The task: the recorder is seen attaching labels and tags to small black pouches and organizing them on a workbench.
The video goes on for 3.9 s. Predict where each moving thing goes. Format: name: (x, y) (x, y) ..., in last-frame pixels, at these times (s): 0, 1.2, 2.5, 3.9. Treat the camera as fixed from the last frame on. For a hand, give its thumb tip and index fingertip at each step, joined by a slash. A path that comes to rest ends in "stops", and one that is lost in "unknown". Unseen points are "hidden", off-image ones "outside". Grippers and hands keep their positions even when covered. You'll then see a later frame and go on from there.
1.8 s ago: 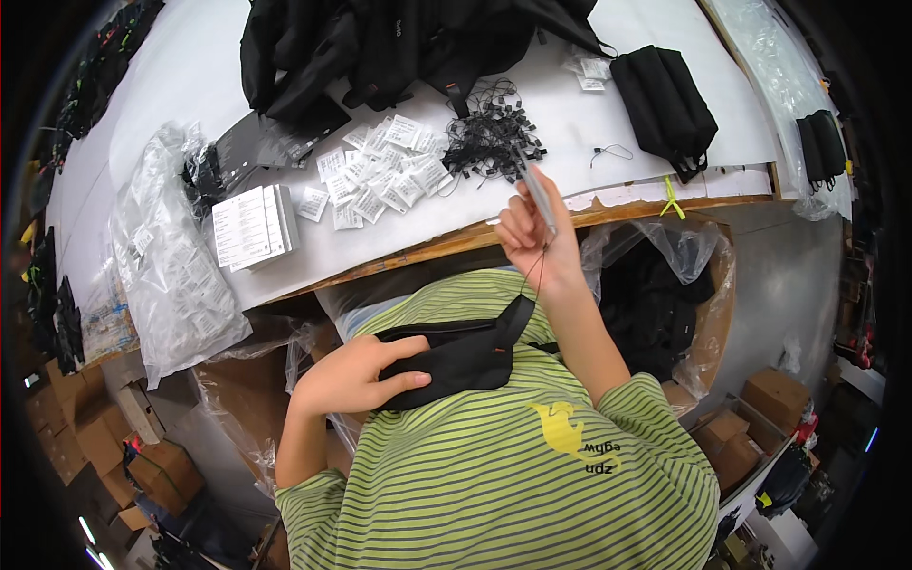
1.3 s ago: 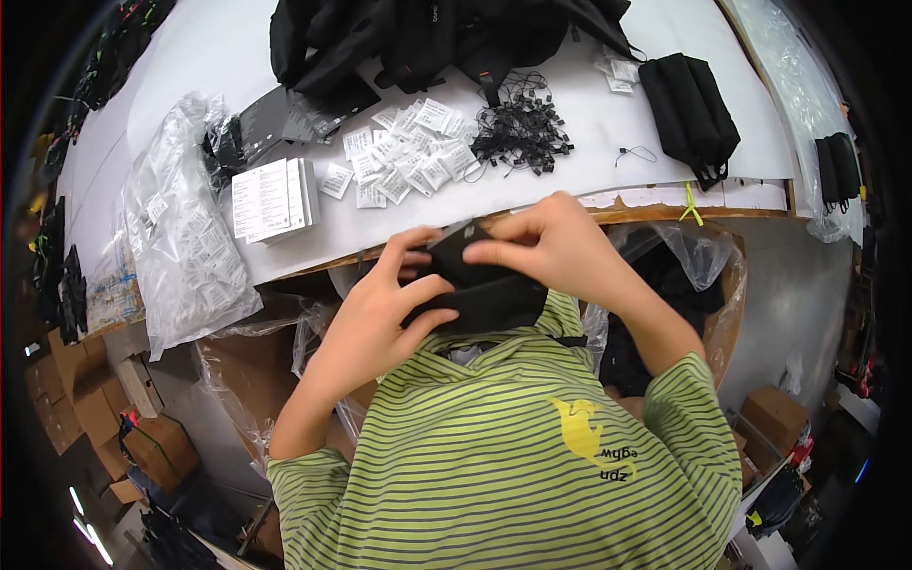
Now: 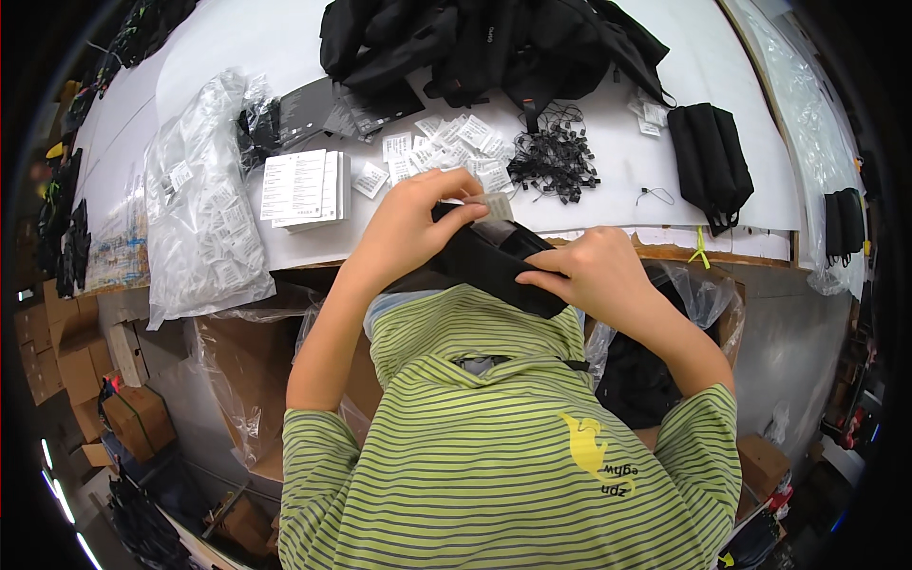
black zip pouch: (496, 265) (422, 215) (434, 183) (498, 237)
left hand: (479, 208)/(470, 195) (416, 234)/(437, 214) (410, 173)/(438, 170) (494, 249)/(494, 203)
right hand: (528, 283)/(543, 268) (589, 240)/(552, 266) (500, 298)/(506, 283) (555, 208)/(572, 199)

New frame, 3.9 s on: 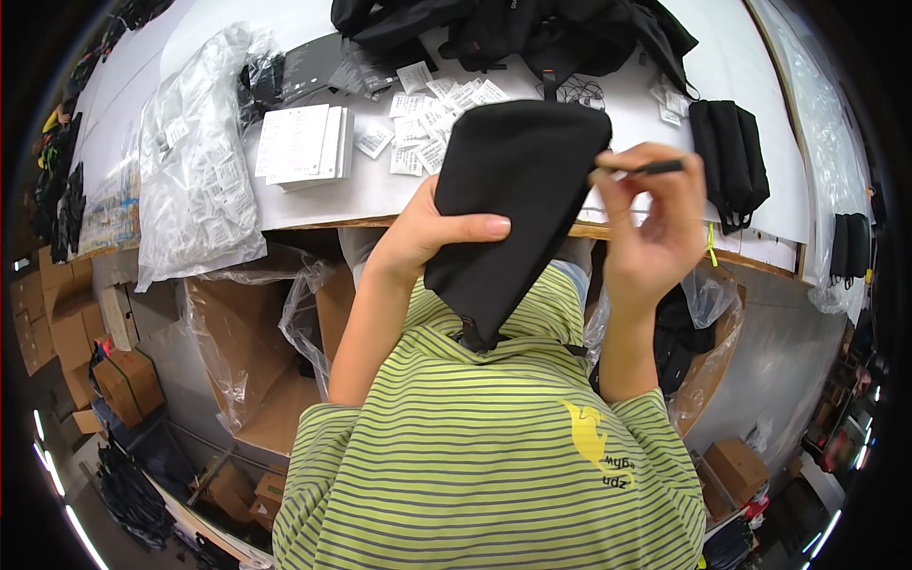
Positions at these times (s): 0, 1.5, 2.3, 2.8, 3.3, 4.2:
black zip pouch: (510, 207) (497, 210) (808, 160) (769, 165) stops
black and grey hang tags: hidden hidden hidden hidden (291, 144) (458, 193)
black tag string: (672, 183) (672, 183) (672, 183) (672, 183) (669, 188) (552, 184)
left hand: (504, 220)/(505, 172) (439, 209)/(397, 128) (601, 545)/(649, 524) (288, 133)/(267, 114) (293, 152)/(249, 136) (484, 194)/(470, 163)
right hand: (575, 182)/(594, 174) (553, 230)/(553, 178) (798, 204)/(819, 197) (764, 204)/(776, 185) (653, 190)/(660, 186) (517, 194)/(524, 186)

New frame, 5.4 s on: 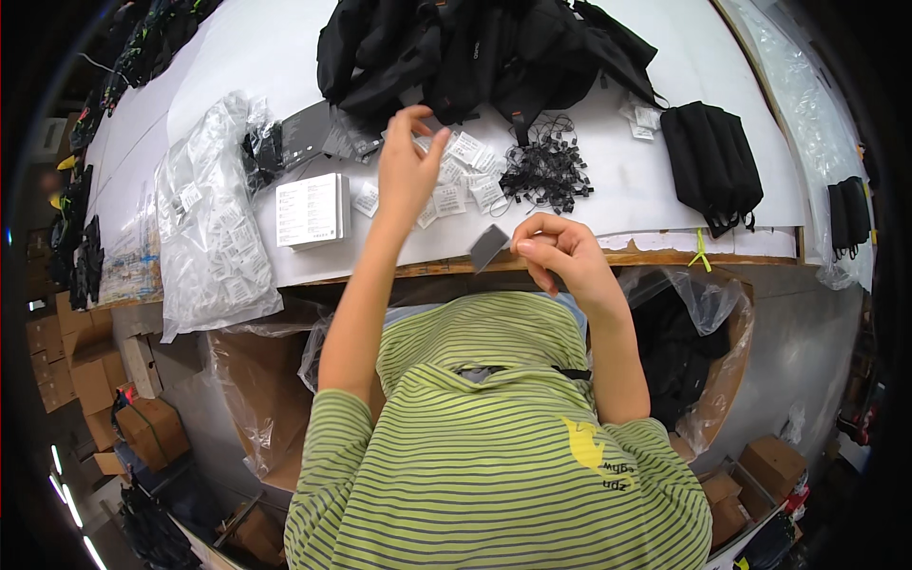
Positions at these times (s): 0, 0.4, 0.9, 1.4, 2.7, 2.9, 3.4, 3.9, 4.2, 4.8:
black zip pouch: hidden (527, 82) (527, 82) (527, 82) (498, 161) (492, 164) (488, 171) (490, 174) (490, 174) (499, 191)
black and grey hang tags: (489, 248) (511, 211) (531, 232) (539, 249) hidden hidden (505, 242) (512, 240) (515, 239) (555, 285)
black tag string: (516, 247) (540, 204) (526, 205) (528, 207) hidden hidden (498, 224) (503, 241) (503, 257) hidden
left hand: (444, 137)/(434, 131) (504, 198)/(503, 183) (513, 214)/(508, 210) (522, 188)/(519, 186) (487, 231)/(487, 222) (471, 223)/(467, 221) (450, 229)/(449, 225) (500, 249)/(493, 247) (503, 255)/(493, 250) (542, 316)/(538, 312)
right hand: (519, 244)/(513, 249) (560, 197)/(552, 198) (552, 183)/(542, 181) (530, 213)/(526, 210) (506, 243)/(506, 234) (500, 242)/(505, 229) (551, 231)/(557, 226) (518, 239)/(522, 239) (515, 254)/(523, 253) (536, 203)/(527, 213)

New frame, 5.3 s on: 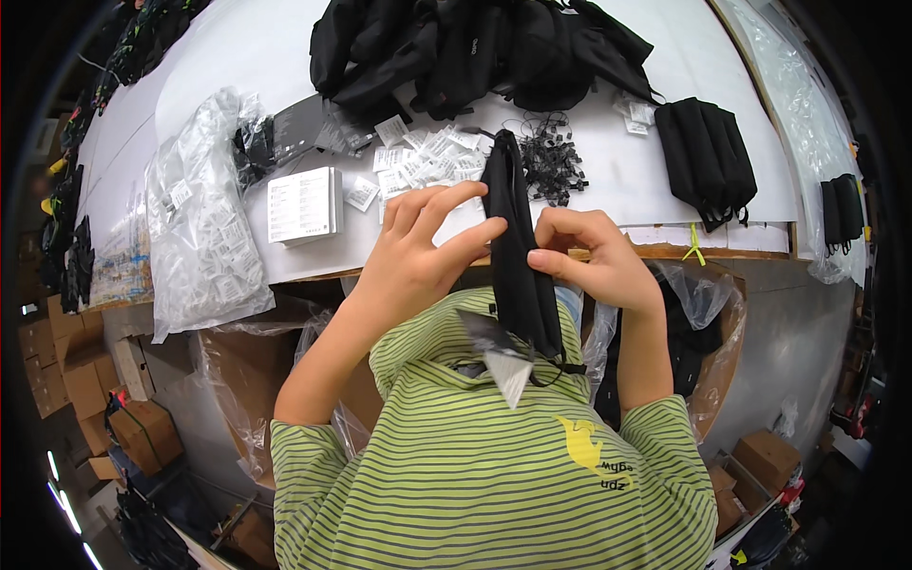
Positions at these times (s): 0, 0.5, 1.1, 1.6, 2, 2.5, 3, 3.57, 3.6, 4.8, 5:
black zip pouch: (519, 249) (495, 233) (459, 231) (408, 249) (456, 319) (464, 323) (483, 307) (468, 280) (470, 272) (488, 260) (492, 267)
black and grey hang tags: (502, 356) (517, 341) (532, 311) (599, 246) (586, 184) (574, 192) hidden hidden hidden hidden hidden
black tag string: hidden hidden hidden (535, 225) (555, 256) (571, 259) hidden hidden hidden hidden hidden
white silica gel packet: hidden hidden hidden hidden hidden hidden hidden (421, 189) (442, 194) hidden hidden
left hand: (462, 249)/(505, 223) (460, 264)/(468, 247) (435, 257)/(437, 238) (380, 260)/(369, 251) (442, 348)/(433, 328) (449, 355)/(445, 331) (460, 334)/(458, 316) (421, 208)/(408, 199) (430, 216)/(419, 206) (502, 272)/(491, 231) (506, 273)/(498, 238)
right hand: (528, 262)/(554, 259) (529, 252)/(552, 248) (534, 294)/(516, 238) (592, 243)/(585, 228) (604, 172)/(588, 174) (581, 169)/(572, 188) (486, 315)/(495, 303) (506, 310)/(508, 293) (508, 305)/(509, 288) (530, 197)/(512, 190) (541, 179)/(542, 170)

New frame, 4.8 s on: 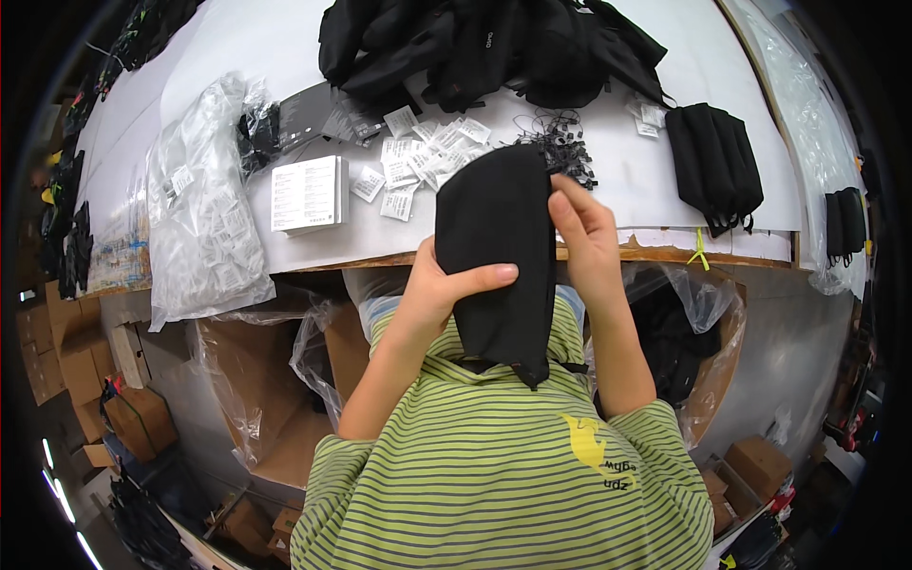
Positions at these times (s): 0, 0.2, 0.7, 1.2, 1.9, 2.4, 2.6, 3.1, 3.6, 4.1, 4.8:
black zip pouch: (499, 256) (503, 263) (420, 208) (448, 213) (502, 259) (783, 147) (754, 174) (754, 162) stops
black and grey hang tags: hidden hidden hidden hidden hidden hidden hidden (295, 192) (318, 227) (370, 244) (446, 250)
black tag string: hidden hidden hidden hidden hidden hidden hidden hidden hidden (582, 129) (540, 200)
left hand: (512, 268)/(501, 227) (516, 270)/(508, 234) (399, 192)/(416, 180) (424, 218)/(430, 200) (440, 272)/(449, 232) (258, 207)/(229, 190) (275, 199)/(245, 189) (280, 196)/(254, 189) (312, 228)/(290, 212) (392, 244)/(362, 218) (463, 252)/(451, 247)
right hand: (544, 194)/(525, 186) (556, 177)/(557, 168) (497, 296)/(509, 295) (492, 318)/(454, 275) (579, 273)/(565, 231) (774, 196)/(797, 182) (755, 206)/(761, 180) (662, 164)/(667, 156) (530, 213)/(533, 200) (590, 123)/(597, 125) (544, 203)/(541, 200)

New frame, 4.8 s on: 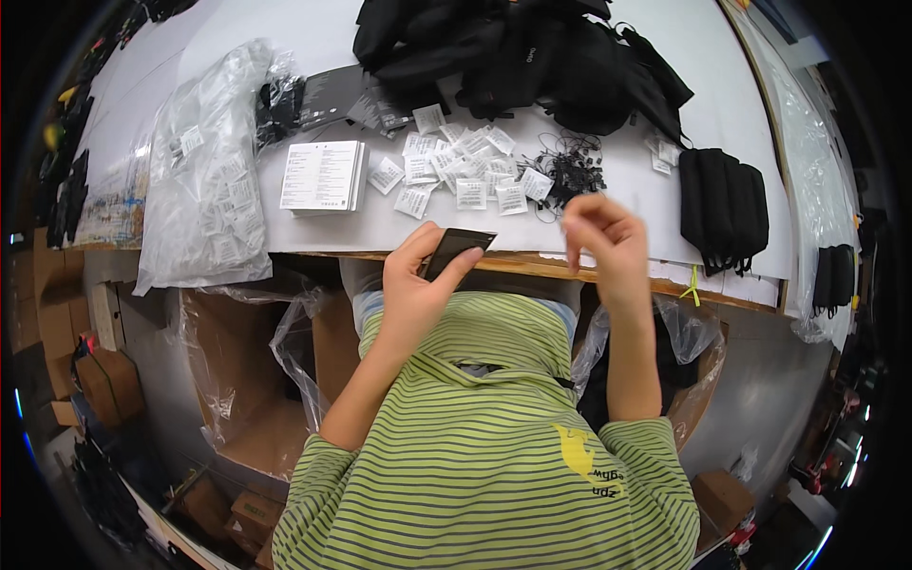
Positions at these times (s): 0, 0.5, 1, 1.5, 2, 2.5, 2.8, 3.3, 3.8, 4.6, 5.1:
black zip pouch: hidden hidden hidden (509, 70) (545, 143) (542, 175) (528, 180) (542, 182) (543, 184) (551, 200) (539, 211)
black and grey hang tags: (459, 254) (472, 265) (475, 306) (524, 254) (552, 261) (523, 259) (502, 257) (520, 259) (537, 262) (549, 285) hidden
black tag string: (561, 218) (507, 241) (498, 266) (543, 237) (552, 226) (535, 237) (522, 245) (539, 254) (533, 272) hidden hidden
left hand: (476, 258)/(464, 252) (485, 260)/(487, 239) (487, 266)/(492, 266) (479, 124)/(472, 112) (536, 212)/(533, 202) (512, 242)/(516, 234) (476, 215)/(473, 213) (523, 257)/(520, 255) (524, 260)/(516, 255) (530, 255)/(545, 233) (489, 243)/(509, 237)
right hand: (565, 222)/(562, 218) (509, 250)/(514, 242) (506, 270)/(510, 264) (543, 257)/(537, 258) (554, 232)/(550, 230) (528, 249)/(528, 241) (567, 240)/(569, 234) (550, 249)/(551, 256) (538, 262)/(544, 273) (560, 214)/(574, 216) (574, 230)/(581, 224)

